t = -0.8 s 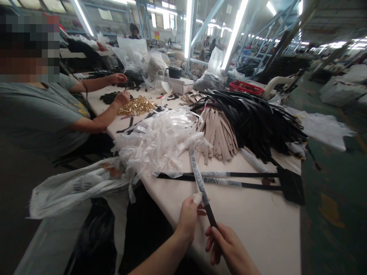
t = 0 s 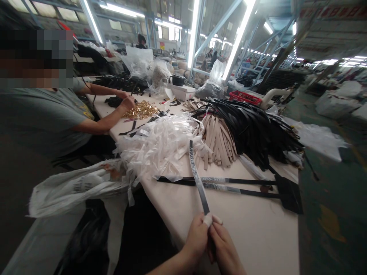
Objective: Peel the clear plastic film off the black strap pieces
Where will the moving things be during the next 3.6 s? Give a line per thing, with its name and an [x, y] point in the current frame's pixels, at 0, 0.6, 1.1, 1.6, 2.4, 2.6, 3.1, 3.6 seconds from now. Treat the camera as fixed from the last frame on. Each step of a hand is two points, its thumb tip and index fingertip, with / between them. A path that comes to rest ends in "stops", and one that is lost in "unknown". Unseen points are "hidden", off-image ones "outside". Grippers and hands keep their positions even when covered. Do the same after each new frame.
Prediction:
black strap: [209, 233] [208, 232] [209, 234] [210, 232] [208, 219] [211, 220] [204, 217] [208, 196]
clear plastic sleeve: [197, 180] [199, 180] [203, 178] [204, 185] [203, 194] [205, 193] [201, 214] [204, 218]
left hand: [211, 211]/[216, 219] [209, 209]/[213, 215] [210, 210]/[214, 214] [210, 209]/[217, 213] [207, 196]/[210, 195] [213, 208]/[216, 206] [193, 161]/[197, 164] [213, 198]/[217, 203]
right hand: [208, 225]/[204, 235] [208, 225]/[203, 232] [209, 222]/[203, 232] [211, 220]/[206, 234] [222, 211]/[217, 214] [207, 179]/[206, 183] [200, 188]/[197, 187] [244, 138]/[239, 140]

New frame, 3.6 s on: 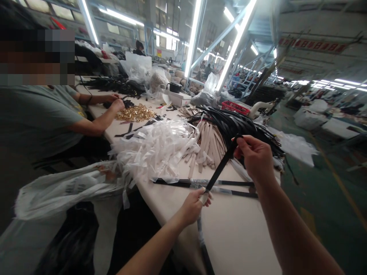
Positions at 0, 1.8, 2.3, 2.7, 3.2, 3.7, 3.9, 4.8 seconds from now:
black strap: [204, 196] [206, 173] stops
clear plastic sleeve: [201, 214] [199, 172] stops
black strap: hidden [237, 129] [232, 148] [228, 168] [219, 203] [214, 197] [214, 201] [200, 210]
clear plastic sleeve: hidden hidden hidden hidden hidden [185, 147] [185, 148] [185, 179]
left hand: [209, 195]/[213, 200] [210, 193]/[212, 180] [208, 194]/[211, 184] [195, 184]/[201, 179] [175, 162]/[182, 161] [188, 150]/[188, 151] [186, 149]/[187, 149] [182, 180]/[182, 180]
right hand: [236, 142]/[232, 143] [225, 125]/[224, 124] unknown

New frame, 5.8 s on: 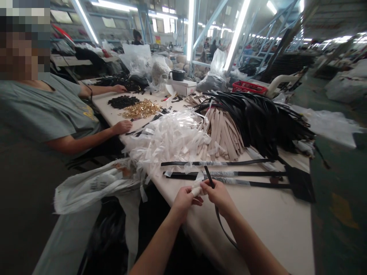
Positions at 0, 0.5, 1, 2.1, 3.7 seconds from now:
black strap: [219, 218] [219, 232] [205, 203] [224, 219] [213, 213]
clear plastic sleeve: [199, 182] [198, 176] [189, 175] [208, 186] [203, 180]
left hand: [201, 188]/[204, 191] [199, 176]/[201, 177] [197, 179]/[200, 183] [220, 210]/[222, 224] [204, 189]/[212, 193]
right hand: [203, 182]/[204, 185] [205, 192]/[199, 204] [203, 201]/[198, 208] unknown

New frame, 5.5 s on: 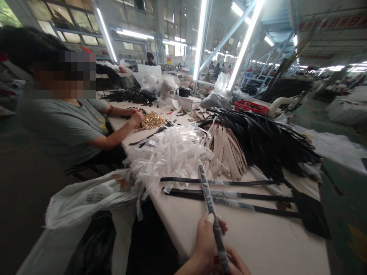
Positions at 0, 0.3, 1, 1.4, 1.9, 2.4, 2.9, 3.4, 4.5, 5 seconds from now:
black strap: [219, 241] [219, 227] [209, 221] [206, 218] [203, 217] [209, 213] [237, 196] [233, 185] [231, 190] [231, 190]
clear plastic sleeve: [209, 202] [209, 190] [207, 209] [205, 206] [204, 209] [211, 218] [214, 204] [220, 184] [216, 188] [216, 188]
left hand: [214, 218]/[220, 222] [210, 198]/[219, 204] [206, 189]/[210, 189] [205, 187]/[210, 190] [203, 194]/[210, 195] [214, 211]/[217, 215] [210, 213]/[213, 214] [204, 188]/[211, 183] [226, 213]/[222, 214] [221, 211]/[222, 210]

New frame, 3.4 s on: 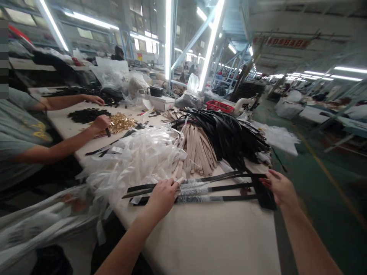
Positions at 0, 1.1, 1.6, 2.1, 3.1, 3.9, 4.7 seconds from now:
black strap: hidden hidden hidden hidden [184, 215] [210, 239] [199, 265]
clear plastic sleeve: hidden hidden hidden [147, 161] [167, 186] [214, 181] [171, 238]
left hand: [174, 193]/[181, 187] [197, 214]/[193, 215] [192, 213]/[192, 212] [152, 167]/[153, 161] [167, 200]/[173, 198] [140, 198]/[147, 187] [164, 236]/[180, 257]
right hand: [266, 174]/[267, 171] [223, 144]/[222, 141] unknown

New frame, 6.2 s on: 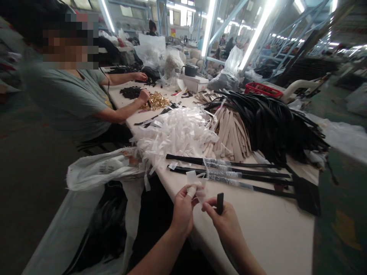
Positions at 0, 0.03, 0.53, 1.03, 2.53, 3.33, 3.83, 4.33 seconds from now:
black strap: [220, 206] [220, 206] [219, 202] [217, 227] [201, 203] [209, 194] [207, 195] [204, 194]
right hand: [205, 203]/[204, 209] [205, 203]/[204, 208] [205, 197]/[204, 201] [206, 196]/[204, 201] [199, 203]/[196, 211] [202, 192]/[201, 188] [202, 194]/[200, 188] [201, 193]/[199, 190]

